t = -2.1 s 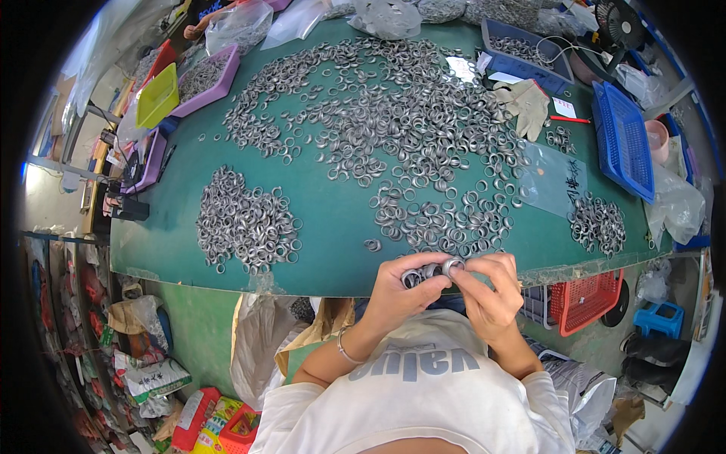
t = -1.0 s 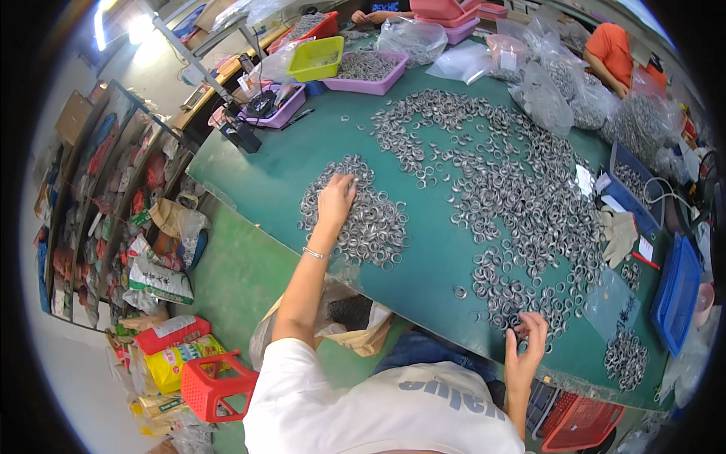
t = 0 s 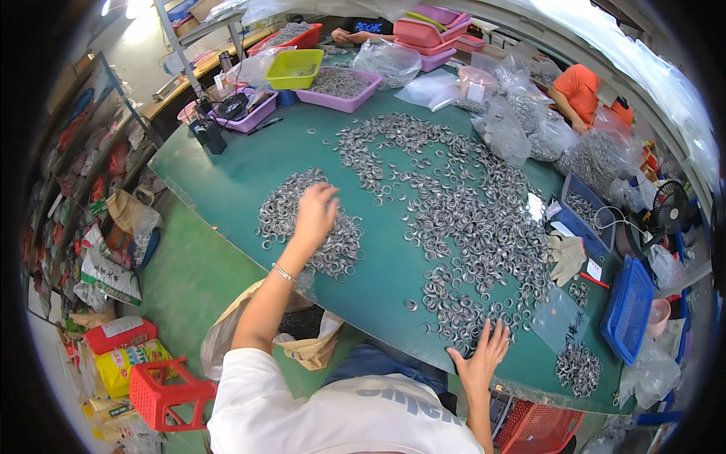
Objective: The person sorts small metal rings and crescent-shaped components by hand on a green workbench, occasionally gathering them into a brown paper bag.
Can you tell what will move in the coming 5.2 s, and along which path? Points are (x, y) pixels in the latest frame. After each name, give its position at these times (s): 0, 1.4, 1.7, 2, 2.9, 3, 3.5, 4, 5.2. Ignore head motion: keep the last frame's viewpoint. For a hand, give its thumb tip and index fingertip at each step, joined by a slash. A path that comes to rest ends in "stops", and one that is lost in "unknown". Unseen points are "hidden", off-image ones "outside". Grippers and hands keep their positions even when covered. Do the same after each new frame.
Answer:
large heap of metal rings: (479, 233) (471, 231) (474, 243) (478, 259) stops
left hand: (340, 206)/(338, 194) (460, 233)/(457, 207) (458, 238)/(461, 216) (447, 255)/(463, 240) (423, 310)/(438, 294) (424, 314)/(440, 299) (407, 305)/(418, 286) (421, 308)/(438, 285) (434, 332)/(446, 329)
right hand: (449, 351)/(490, 322) (486, 201)/(497, 187) (480, 216)/(491, 206) (472, 240)/(484, 225) (466, 312)/(476, 294) (466, 314)/(477, 295) (452, 325)/(465, 306) (467, 316)/(471, 313) (452, 335)/(456, 329)

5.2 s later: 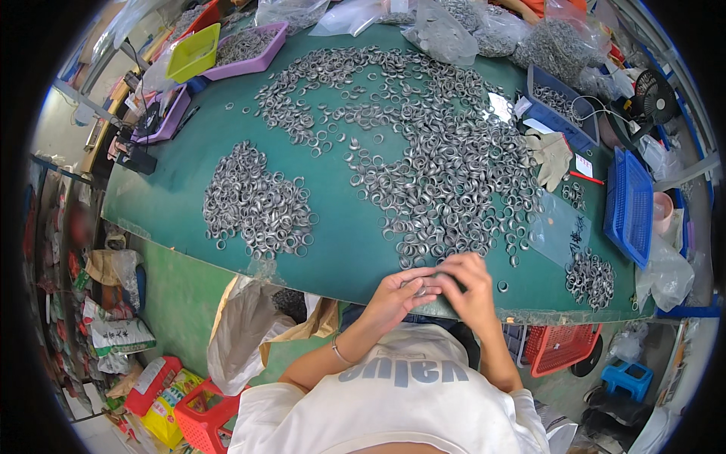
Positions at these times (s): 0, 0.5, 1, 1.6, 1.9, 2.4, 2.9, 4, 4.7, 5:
left hand: (420, 280)/(433, 271) (419, 270)/(435, 269) (426, 283)/(439, 274) (433, 284)/(442, 269) (431, 276)/(441, 269) (430, 278)/(438, 270) (437, 274)/(443, 263) (433, 266)/(443, 266) (427, 261)/(436, 253) (428, 257)/(440, 254)
right hand: (441, 279)/(443, 271) (439, 279)/(443, 275) (459, 243)/(465, 242) (467, 236)/(470, 232) (456, 253)/(458, 251) (459, 229)/(459, 222) (442, 279)/(439, 274) (442, 278)/(440, 272) (456, 248)/(449, 250) (448, 263)/(446, 262)

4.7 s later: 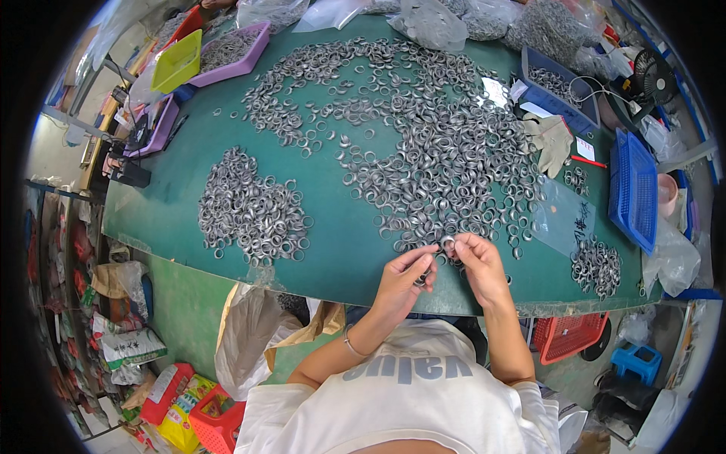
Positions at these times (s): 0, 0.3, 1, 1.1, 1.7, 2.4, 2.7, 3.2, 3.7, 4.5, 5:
handful of metal rings: (422, 277) (429, 275) (416, 276) (420, 273) (412, 278) (416, 279) (414, 282) (420, 277) (419, 278) (408, 281) (411, 280)
left hand: (427, 259)/(436, 250) (427, 255)/(440, 251) (420, 255)/(432, 251) (422, 253)/(434, 249) (418, 261)/(427, 255) (422, 259)/(430, 255) (423, 268)/(429, 260) (419, 259)/(431, 255) (419, 260)/(430, 253) (412, 256)/(417, 252) (418, 260)/(428, 251)
right hand: (456, 244)/(449, 245) (448, 261)/(446, 259) (446, 222)/(448, 222) (443, 249)/(444, 246) (444, 221)/(448, 218) (453, 250)/(450, 242) (440, 217)/(437, 208) (446, 260)/(440, 258) (438, 272)/(434, 261) (440, 245)/(441, 241) (445, 256)/(441, 257)

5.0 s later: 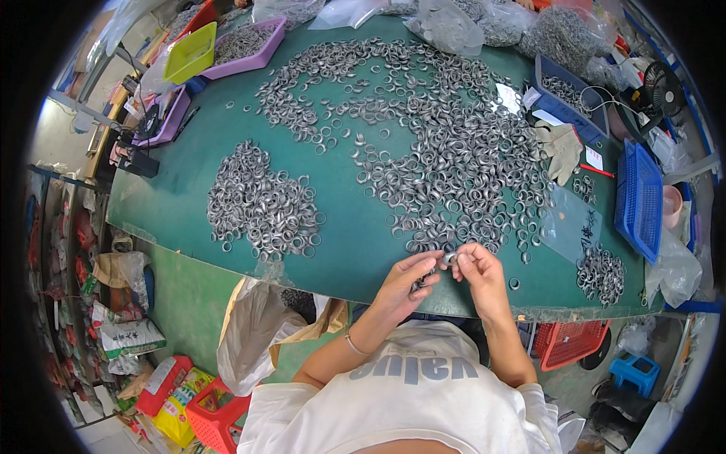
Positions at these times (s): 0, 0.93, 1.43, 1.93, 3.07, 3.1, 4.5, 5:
small metal ring: hidden hidden hidden hidden hidden hidden (470, 202) (451, 217)
left hand: (429, 260)/(439, 252) (422, 249)/(438, 256) (429, 261)/(440, 258) (423, 256)/(435, 257) (427, 252)/(440, 258) (427, 251)/(439, 257) (261, 195)/(249, 182) (306, 312)/(301, 311)
right hand: (457, 258)/(452, 259) (442, 263)/(441, 258) (457, 259)/(447, 261) (458, 240)/(459, 235) (443, 273)/(442, 263) (443, 273)/(442, 263) (467, 205)/(471, 206) (453, 225)/(456, 226)

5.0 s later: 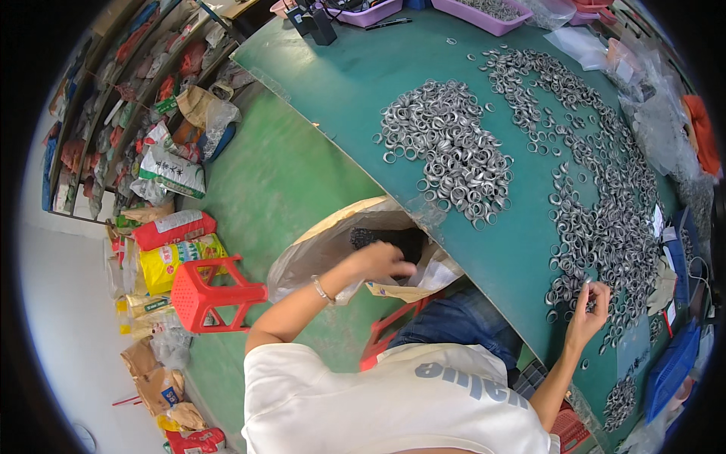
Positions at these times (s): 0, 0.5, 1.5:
small metal ring: (589, 281) (585, 299) (586, 299)
left hand: (408, 270)/(398, 264) (360, 211)/(355, 181) (305, 245)/(307, 243)
right hand: (586, 288)/(587, 291) (580, 303)/(580, 304) (582, 303)/(582, 303)

